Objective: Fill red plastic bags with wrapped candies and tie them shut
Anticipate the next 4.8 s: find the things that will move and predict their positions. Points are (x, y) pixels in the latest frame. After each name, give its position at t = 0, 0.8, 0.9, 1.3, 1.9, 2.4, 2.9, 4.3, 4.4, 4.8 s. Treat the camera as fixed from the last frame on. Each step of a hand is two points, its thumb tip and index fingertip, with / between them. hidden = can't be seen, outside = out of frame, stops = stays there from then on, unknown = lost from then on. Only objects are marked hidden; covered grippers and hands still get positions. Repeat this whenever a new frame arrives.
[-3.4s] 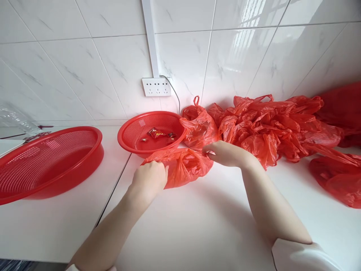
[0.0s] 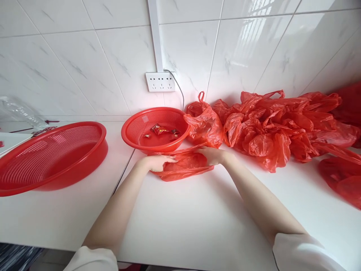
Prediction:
red plastic bag: (184, 165) (189, 181) (191, 193) stops
small red plastic basket: (156, 129) (156, 129) (156, 129) (160, 128) (168, 126) (168, 125) hidden (174, 125) (177, 127) (170, 127)
red candy packet with small gold label: hidden hidden hidden hidden hidden (178, 153) (194, 140) (193, 193) stops
pink and white wrapped candy: (156, 128) (156, 128) (156, 128) (156, 116) (177, 136) (181, 143) hidden (185, 145) (187, 147) (184, 145)
red candy packet with large gold characters: (162, 131) (162, 131) (162, 131) (164, 121) (170, 148) (170, 146) hidden (175, 146) (177, 147) (173, 147)
left hand: (163, 172)/(179, 163) (136, 143)/(129, 148) (139, 146)/(141, 152) (153, 159)/(161, 157) (164, 165)/(169, 162) (164, 164)/(172, 161) unknown
right hand: (205, 164)/(193, 153) (205, 166)/(203, 160) (203, 169)/(198, 162) (203, 173)/(196, 168) (182, 162)/(179, 148) (181, 160)/(179, 158) (199, 132)/(187, 140) (176, 167)/(170, 155) (173, 173)/(168, 155) (176, 164)/(172, 163)

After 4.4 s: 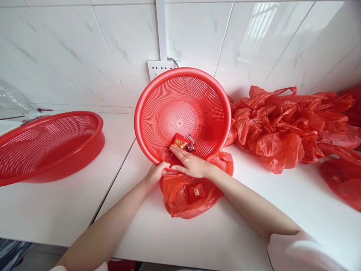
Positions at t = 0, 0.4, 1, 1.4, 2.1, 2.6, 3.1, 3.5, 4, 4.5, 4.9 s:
small red plastic basket: (182, 119) (174, 119) (170, 118) (174, 117) (181, 115) (179, 116) (178, 116) (177, 117) (177, 117) (180, 117) (177, 118)
small wrapped candy: hidden hidden (181, 161) (186, 163) (193, 181) stops
dark red wrapped candy: hidden hidden hidden hidden hidden (182, 152) (183, 149) (181, 152) (194, 182) (184, 191) (184, 191)
pink and white wrapped candy: (190, 142) (187, 140) (184, 139) (185, 140) (186, 138) (186, 139) (185, 138) (185, 138) (187, 139) (187, 148) (184, 149)
left hand: (170, 165)/(172, 165) (165, 159)/(174, 156) (163, 157)/(172, 154) (164, 159)/(172, 155) (166, 161)/(171, 157) (165, 160)/(171, 156) (165, 159)/(171, 153) (165, 160)/(171, 155) (165, 160)/(170, 159) (165, 161)/(170, 161) (164, 160)/(171, 158)
right hand: (174, 169)/(169, 150) (177, 160)/(173, 158) (179, 156)/(177, 160) (184, 159)/(185, 162) (182, 159)/(180, 146) (185, 149)/(181, 149) (187, 147)/(184, 146) (184, 149)/(183, 149) (200, 176)/(194, 171) (183, 160)/(182, 146) (187, 150)/(183, 150)

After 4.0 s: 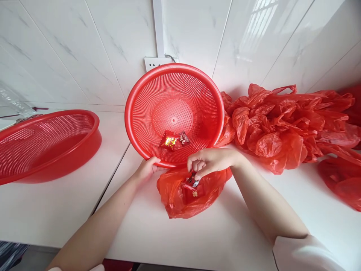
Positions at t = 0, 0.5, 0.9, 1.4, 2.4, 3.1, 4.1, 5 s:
dark red wrapped candy: (191, 182) (181, 191) stops
pink and white wrapped candy: (184, 139) (184, 147) (181, 149) (186, 143) (198, 181) stops
red candy packet with large gold characters: (170, 141) (171, 141) (171, 142) (170, 143) (169, 153) (182, 146) (190, 135) (191, 138)
right hand: (197, 176)/(191, 171) (180, 160)/(180, 145) (184, 150)/(180, 149) (189, 140)/(186, 139) (167, 166)/(164, 145) (186, 139)/(183, 141) (188, 138)/(188, 134) (187, 149)/(187, 141)

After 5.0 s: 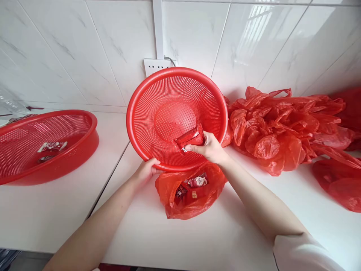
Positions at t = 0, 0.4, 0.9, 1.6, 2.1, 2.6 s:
small red plastic basket: (177, 120) (178, 119) (174, 121) (164, 120) (154, 124) (157, 130)
red candy packet with large gold characters: (190, 139) (204, 181) (185, 204) stops
left hand: (161, 162)/(165, 162) (162, 162)/(168, 159) (160, 159)/(166, 155) (146, 155)/(149, 152) (109, 137)/(117, 133) (112, 139)/(98, 135)
right hand: (186, 150)/(186, 141) (213, 187)/(201, 184) (202, 178)/(186, 167) (199, 142)/(196, 127) (187, 146)/(188, 138) (207, 162)/(198, 148)

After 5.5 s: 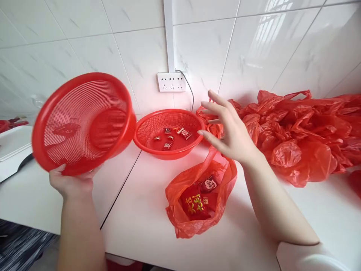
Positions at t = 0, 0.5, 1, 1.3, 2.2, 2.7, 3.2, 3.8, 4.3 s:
red plastic bag: (200, 196) (200, 196) (201, 195) (202, 190) (207, 166) (195, 165) (187, 170) (188, 170) (196, 163)
large red plastic basket: (85, 124) (63, 149) (67, 153) stops
left hand: (69, 162)/(73, 151) (66, 165)/(62, 158) (83, 174)/(71, 153) (179, 217)/(184, 200) (221, 181)/(219, 150) (188, 129)/(199, 138) (190, 145)/(195, 142) (182, 151)/(200, 139) (183, 137)/(183, 134)
right hand: (203, 134)/(202, 103) (215, 127)/(214, 102) (217, 147)/(220, 152) (223, 154)/(223, 150) (222, 154)/(217, 153) (217, 142)/(211, 140) (210, 139)/(203, 136) (206, 134)/(202, 133) (213, 130)/(210, 123)

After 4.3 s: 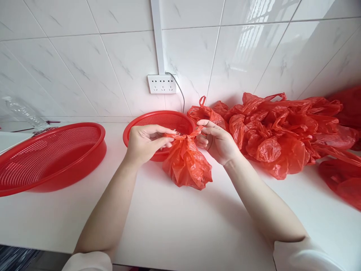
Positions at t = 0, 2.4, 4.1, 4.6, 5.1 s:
red plastic bag: hidden outside hidden (196, 148) (188, 151)
left hand: (174, 138)/(173, 135) (159, 154)/(162, 153) (169, 153)/(172, 154) (201, 148)/(198, 137) (178, 139)/(177, 146)
right hand: (202, 131)/(199, 124) (333, 143)/(342, 135) unknown

